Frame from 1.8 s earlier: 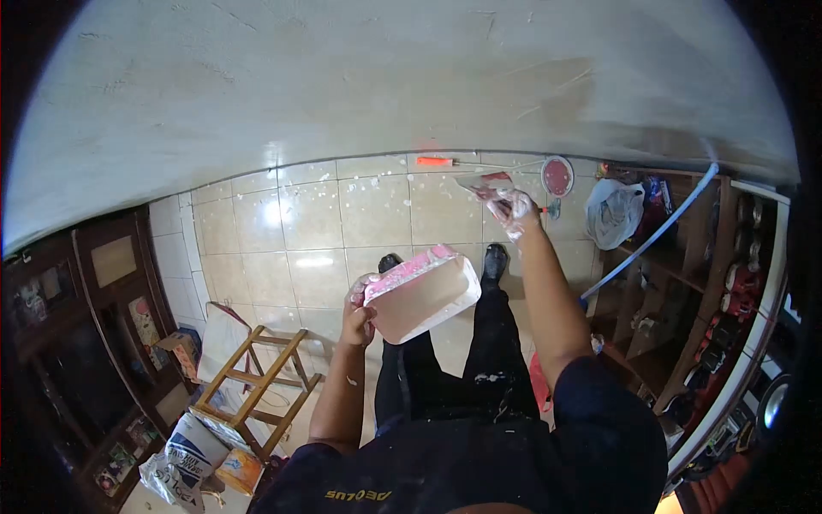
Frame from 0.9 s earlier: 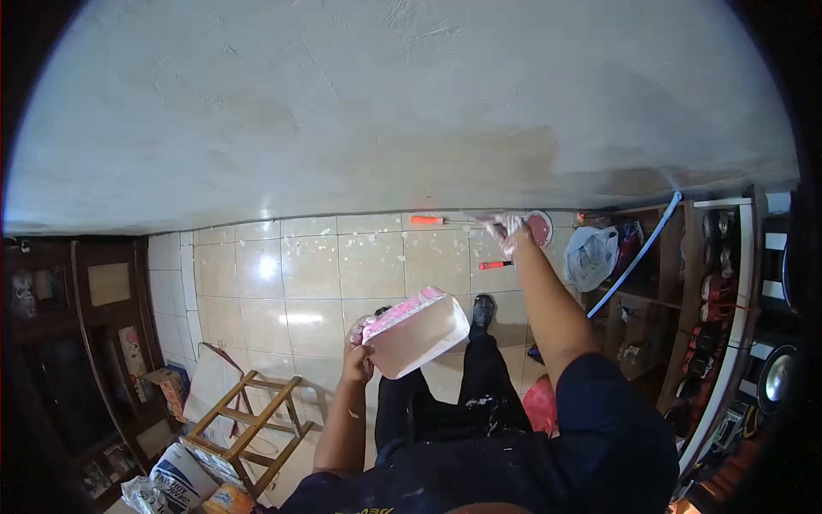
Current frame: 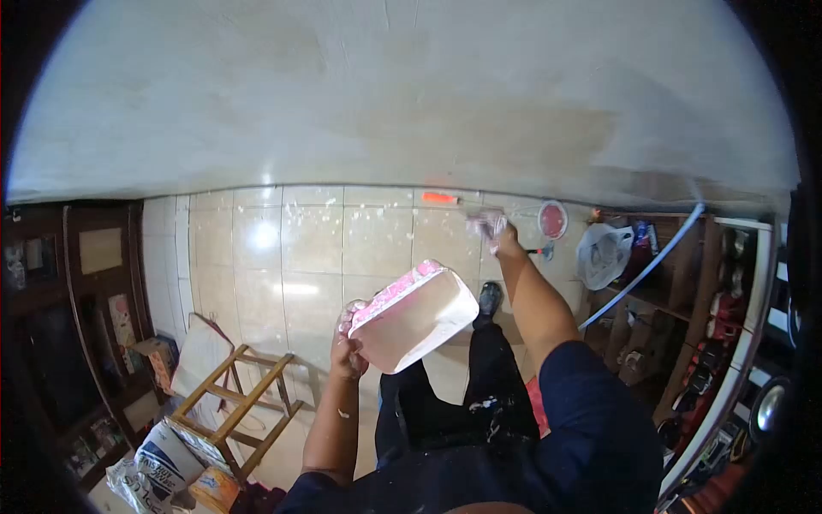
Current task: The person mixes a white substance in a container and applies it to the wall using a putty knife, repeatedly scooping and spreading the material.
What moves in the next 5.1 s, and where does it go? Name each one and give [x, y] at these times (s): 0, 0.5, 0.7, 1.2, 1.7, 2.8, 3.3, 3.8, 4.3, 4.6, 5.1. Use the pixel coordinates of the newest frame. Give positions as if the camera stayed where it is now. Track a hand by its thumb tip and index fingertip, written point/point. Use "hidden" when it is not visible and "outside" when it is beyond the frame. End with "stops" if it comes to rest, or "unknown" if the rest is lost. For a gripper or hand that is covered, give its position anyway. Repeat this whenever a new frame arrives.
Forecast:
pink rectangular plastic container: [412, 316] [407, 328] [388, 311] [388, 313] [344, 301] [287, 285] [284, 286] [203, 294] [181, 312] [139, 322] [141, 346]
red putty knife: [484, 218] [557, 104] [551, 161] [519, 153] [495, 210] [428, 197] [471, 112] [175, 323] [156, 400] [151, 321] [117, 393]
left hand: [360, 342]/[365, 306] [333, 340]/[359, 308] [320, 328]/[344, 295] [338, 329]/[345, 297] [286, 323]/[298, 287] [242, 301]/[256, 273] [240, 302]/[254, 273] [169, 309]/[187, 284] [148, 313]/[168, 297] [118, 327]/[133, 306] [117, 350]/[130, 328]
right hand: [494, 209]/[483, 208] [593, 138]/[581, 129] [580, 208]/[574, 199] [548, 149]/[535, 145] [531, 226]/[519, 221] [445, 199]/[440, 199] [503, 171]/[491, 136] [206, 363]/[197, 353] [189, 452]/[178, 441] [170, 362]/[170, 342] [137, 423]/[131, 419]

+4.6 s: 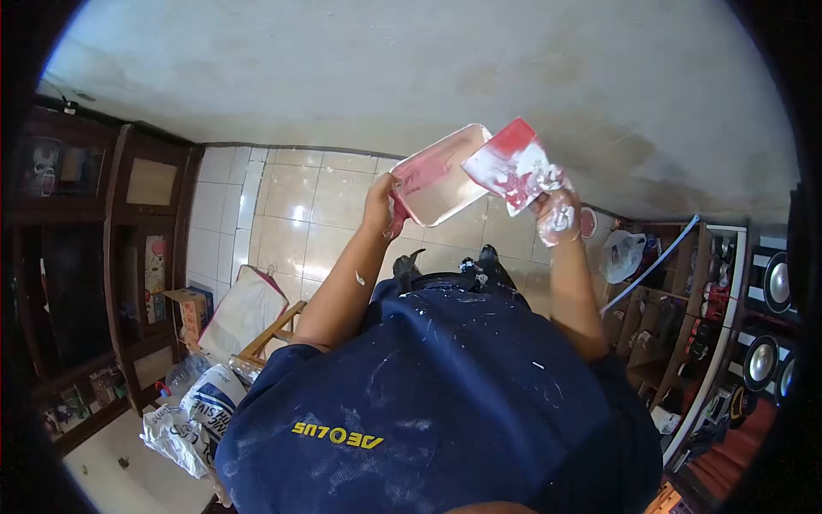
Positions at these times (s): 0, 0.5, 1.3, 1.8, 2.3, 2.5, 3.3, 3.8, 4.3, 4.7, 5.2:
pink rectangular plastic container: [441, 175] [436, 194] [561, 217] [601, 251] [583, 299] [570, 332] [534, 395] [557, 348] [583, 237] [578, 213] [561, 185]
red putty knife: [510, 163] [456, 210] [595, 223] [663, 256] [651, 302] [609, 363] [594, 385] [632, 312] [596, 185] [618, 145] [624, 169]
left hand: [396, 177]/[416, 166] [381, 199]/[402, 184] [524, 228]/[530, 208] [579, 269]/[577, 244] [551, 326]/[556, 300] [533, 358]/[541, 332] [494, 415]/[508, 395] [518, 372]/[531, 350] [565, 263]/[559, 240] [555, 231]/[556, 213] [522, 186]/[533, 178]
right hand: [546, 181]/[546, 172] [501, 225]/[502, 219] [615, 242]/[613, 231] [670, 282]/[676, 279] [659, 318]/[662, 315] [627, 360]/[632, 359] [609, 396]/[603, 385] [637, 330]/[635, 326] [603, 191]/[601, 190] [629, 148]/[626, 148] [643, 182]/[636, 182]

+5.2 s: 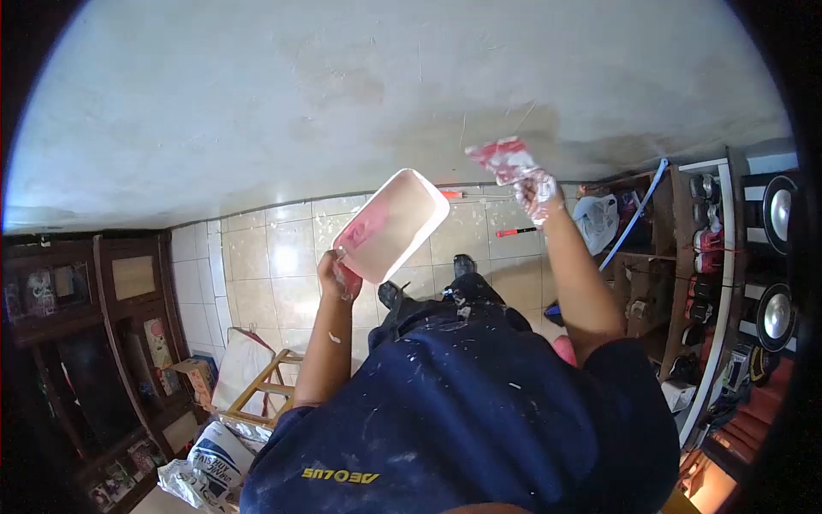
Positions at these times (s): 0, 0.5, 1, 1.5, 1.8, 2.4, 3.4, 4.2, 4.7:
pink rectangular plastic container: [390, 226] [388, 234] [384, 232] [369, 250] [379, 258] [514, 320] [574, 356] [468, 260] [422, 221]
red putty knife: [503, 159] [557, 88] [468, 157] [506, 142] [408, 261] [536, 339] [621, 334] [545, 210] [533, 125]
left hand: [331, 251]/[355, 231] [328, 260]/[352, 235] [325, 258]/[347, 233] [312, 273]/[334, 249] [318, 268]/[343, 247] [457, 330]/[478, 303] [549, 371]/[558, 343] [421, 271]/[438, 253] [371, 234]/[388, 221]
right hand: [535, 166]/[526, 169] [590, 105]/[583, 106] [481, 157]/[477, 160] [550, 166]/[539, 164] [472, 282]/[466, 262] [570, 348]/[563, 339] [640, 338]/[636, 330] [565, 224]/[558, 219] [553, 130]/[549, 128]

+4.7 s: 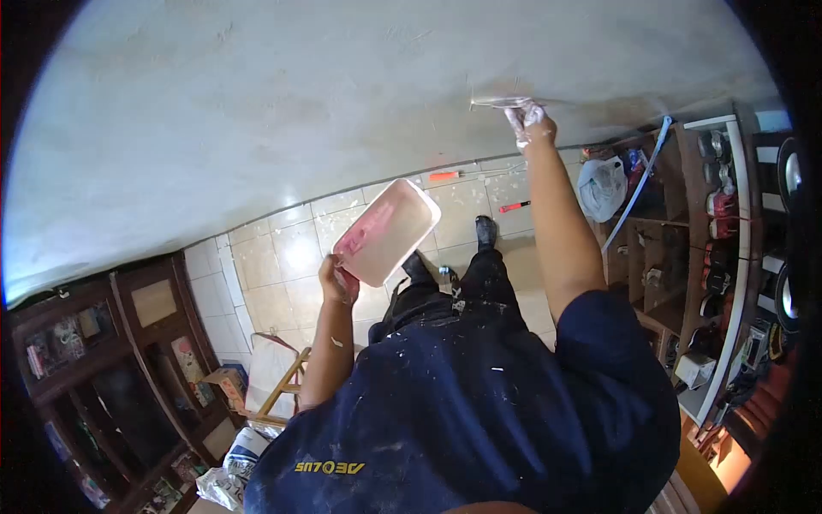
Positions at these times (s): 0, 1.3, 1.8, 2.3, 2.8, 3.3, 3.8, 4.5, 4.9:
pink rectangular plastic container: [387, 233] [399, 238] [396, 240] [368, 254] [365, 262] [367, 263] [402, 232] [453, 202] [449, 212]
red putty knife: [502, 103] [538, 92] [495, 75] [481, 161] [508, 38] [500, 132] [548, 119] [575, 62] [541, 56]
left hand: [335, 255]/[354, 236] [353, 256]/[367, 232] [350, 258]/[362, 235] [324, 271]/[338, 249] [316, 281]/[334, 257] [323, 278]/[337, 255] [347, 248]/[368, 228] [401, 225]/[417, 202] [404, 244]/[416, 226]
right hand: [526, 106]/[522, 104] [563, 113]/[559, 114] [524, 72]/[525, 73] [503, 157]/[500, 158] [557, 47]/[555, 45] [523, 132]/[519, 130] [577, 136]/[568, 134] [607, 82]/[597, 83] [576, 67]/[572, 69]

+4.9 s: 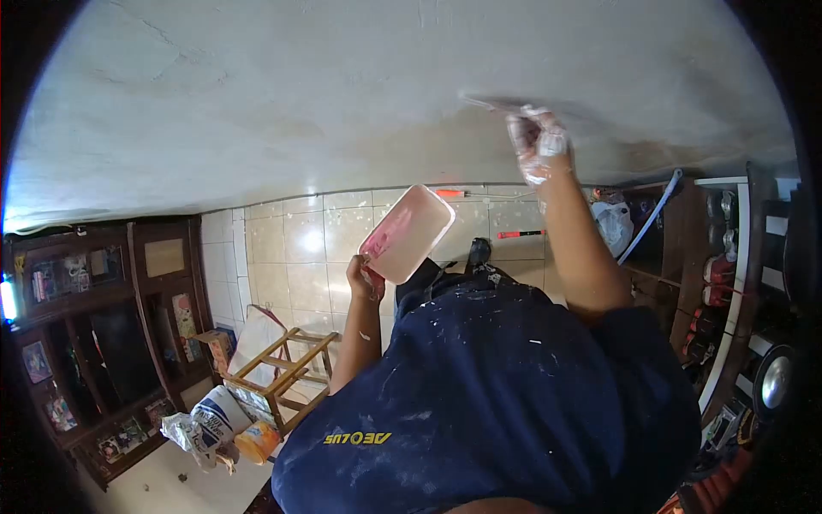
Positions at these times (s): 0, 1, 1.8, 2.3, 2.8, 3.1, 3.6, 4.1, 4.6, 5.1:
pink rectangular plastic container: [407, 234] [411, 229] [309, 264] [310, 253] [309, 242] [319, 242] [317, 243] [322, 242] [318, 244] [297, 265]
red putty knife: [498, 103] [504, 176] [374, 118] [424, 198] [410, 103] [419, 185] [401, 126] [422, 155] [320, 236] [287, 263]
left hand: [361, 254]/[377, 240] [363, 239]/[382, 231] [271, 270]/[289, 258] [269, 258]/[292, 246] [267, 250]/[292, 236] [280, 250]/[299, 235] [279, 251]/[297, 236] [287, 250]/[303, 234] [279, 246]/[299, 234] [264, 262]/[285, 248]
right hand: [534, 115]/[529, 116] [527, 194]/[524, 190] [408, 118]/[404, 120] [434, 199]/[430, 200] [449, 110]/[442, 111] [436, 195]/[431, 197] [425, 113]/[422, 113] [427, 149]/[420, 149] [334, 272]/[331, 258] [305, 281]/[296, 269]

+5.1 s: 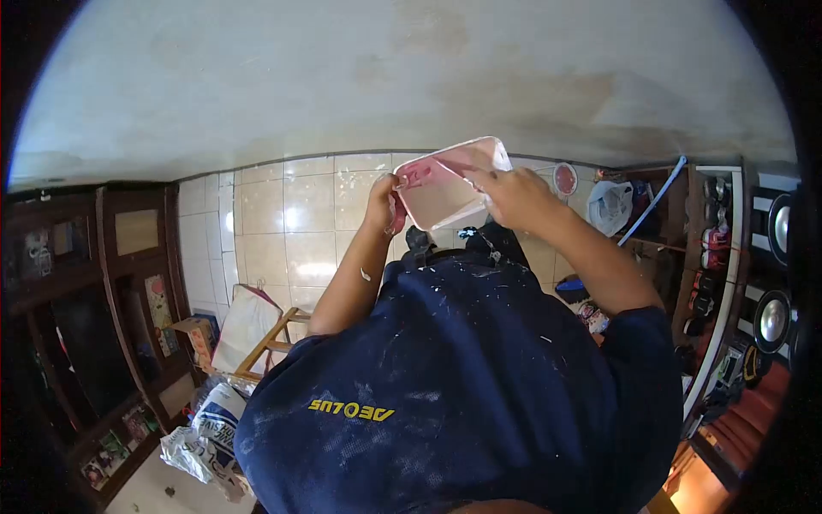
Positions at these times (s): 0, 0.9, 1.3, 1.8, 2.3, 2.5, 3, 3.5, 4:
pink rectangular plastic container: [450, 184] [446, 189] [486, 177] [507, 169] [505, 172] [493, 173] [459, 165] [407, 173] [405, 168]
red putty knife: [462, 173] [489, 178] [502, 187] [545, 143] [549, 197] [545, 205] [529, 160] [500, 148] [547, 100]
left hand: [398, 179]/[423, 165] [392, 183]/[416, 169] [435, 165]/[460, 155] [454, 160]/[475, 147] [454, 159]/[473, 150] [440, 160]/[462, 153] [410, 157]/[430, 150] [361, 168]/[381, 163] [356, 164]/[378, 158]
right hand: [492, 196]/[482, 179] [523, 182]/[529, 174] [533, 189]/[513, 176] [573, 146]/[572, 131] [577, 210]/[576, 202] [573, 225]/[571, 215] [542, 178]/[538, 171] [511, 156]/[507, 155] [565, 116]/[563, 116]

